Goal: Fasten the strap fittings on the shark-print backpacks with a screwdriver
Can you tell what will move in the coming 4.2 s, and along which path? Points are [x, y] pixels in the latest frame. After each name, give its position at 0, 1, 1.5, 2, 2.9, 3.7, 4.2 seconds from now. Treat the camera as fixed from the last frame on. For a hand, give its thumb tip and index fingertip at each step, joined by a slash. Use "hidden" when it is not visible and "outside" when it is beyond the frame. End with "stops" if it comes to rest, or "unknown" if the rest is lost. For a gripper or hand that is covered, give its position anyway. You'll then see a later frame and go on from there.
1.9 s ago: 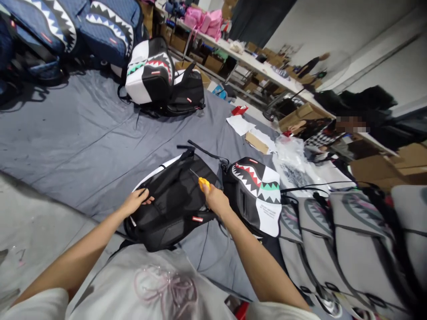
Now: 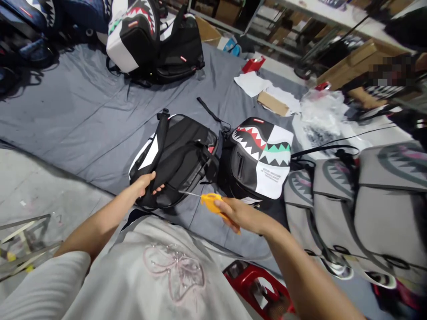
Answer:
black and white shark-print backpack: [175, 162] hidden hidden [175, 158] [176, 153] [175, 152] [178, 156]
yellow air gun with metal nozzle: [212, 203] [183, 223] hidden hidden [189, 222] [164, 232] [169, 229]
right hand: [220, 189]/[221, 202] [170, 213]/[177, 208] unknown

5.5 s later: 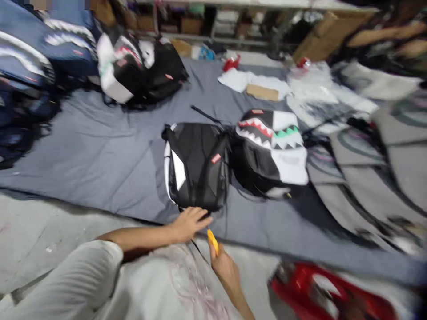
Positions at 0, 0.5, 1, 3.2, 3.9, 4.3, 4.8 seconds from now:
black and white shark-print backpack: [197, 166] [208, 151] [175, 166] [174, 176] [178, 178] [183, 177] [178, 175]
yellow air gun with metal nozzle: [213, 241] [218, 237] [223, 232] [218, 184] [196, 208] [198, 210] [200, 215]
left hand: [194, 227]/[207, 216] [216, 173]/[211, 150] [184, 218]/[189, 208] [172, 158]/[170, 166] [184, 162]/[181, 168] [186, 162]/[182, 167] [186, 166]/[183, 171]

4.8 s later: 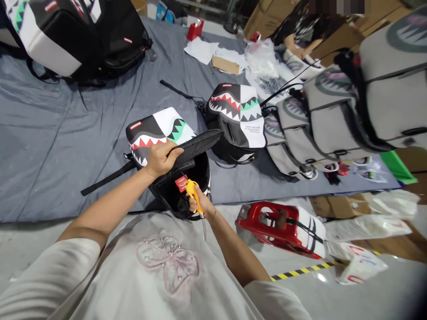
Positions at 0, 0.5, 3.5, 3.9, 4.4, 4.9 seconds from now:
black and white shark-print backpack: [170, 160] [167, 154] [196, 163] [195, 160] [186, 157] [184, 148]
yellow air gun with metal nozzle: [193, 193] [192, 181] [220, 162] [195, 190] [193, 186] [195, 182]
left hand: [182, 148]/[176, 154] [179, 146]/[175, 153] [205, 192]/[194, 183] [180, 152]/[162, 145] [168, 142]/[163, 146] [188, 143]/[182, 146]
right hand: [197, 181]/[189, 193] [188, 183]/[192, 189] [209, 162]/[213, 161] [196, 195]/[196, 190] [191, 186]/[194, 189] unknown

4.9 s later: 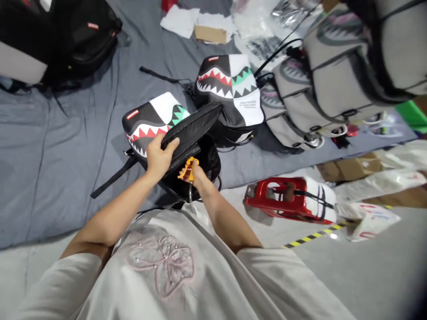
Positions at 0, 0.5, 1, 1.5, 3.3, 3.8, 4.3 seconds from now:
black and white shark-print backpack: [172, 144] [175, 140] [177, 135] [173, 133] [175, 132] [168, 127] [171, 134]
yellow air gun with metal nozzle: [193, 175] [194, 171] [182, 180] [177, 151] [187, 161] [195, 151] [204, 140]
left hand: [174, 138]/[169, 142] [164, 127]/[160, 135] [175, 111]/[165, 126] [174, 110]/[161, 125] [161, 120]/[153, 108] [191, 165]/[191, 161] [194, 181]/[192, 176]

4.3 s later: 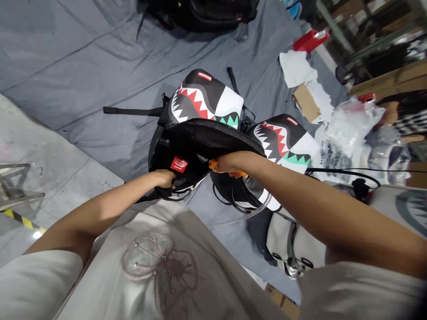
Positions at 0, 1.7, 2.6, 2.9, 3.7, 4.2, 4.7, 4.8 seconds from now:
black and white shark-print backpack: [197, 133] [208, 136] [220, 150] [210, 152] [201, 134] [198, 135] [198, 134] [197, 132]
yellow air gun with metal nozzle: [217, 166] [209, 180] [213, 190] [223, 191] [213, 178] [205, 172] [196, 165] [197, 165]
left hand: [173, 188]/[176, 182] [215, 125]/[205, 114] [207, 174]/[231, 159] [212, 155]/[222, 142] [211, 139]/[209, 131] [208, 140]/[205, 134] stops
right hand: [215, 170]/[221, 173] [206, 178]/[205, 182] [221, 189]/[214, 184] [233, 190]/[223, 186] [217, 173]/[210, 179] unknown

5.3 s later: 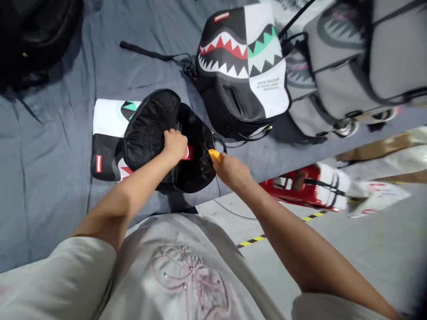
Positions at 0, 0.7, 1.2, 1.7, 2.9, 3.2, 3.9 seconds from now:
black and white shark-print backpack: [153, 144] [152, 142] [151, 138] [138, 134] [167, 143] [213, 151] [176, 161]
yellow air gun with metal nozzle: [215, 156] [189, 169] [206, 169] hidden [241, 193] [268, 178] [233, 175]
left hand: [182, 145]/[180, 143] [183, 152]/[182, 144] [182, 151]/[184, 144] [167, 143]/[165, 141] [168, 143]/[177, 126] [220, 155]/[228, 134] [174, 149]/[175, 125]
right hand: [213, 158]/[219, 160] [188, 176]/[195, 176] [203, 175]/[208, 176] unknown

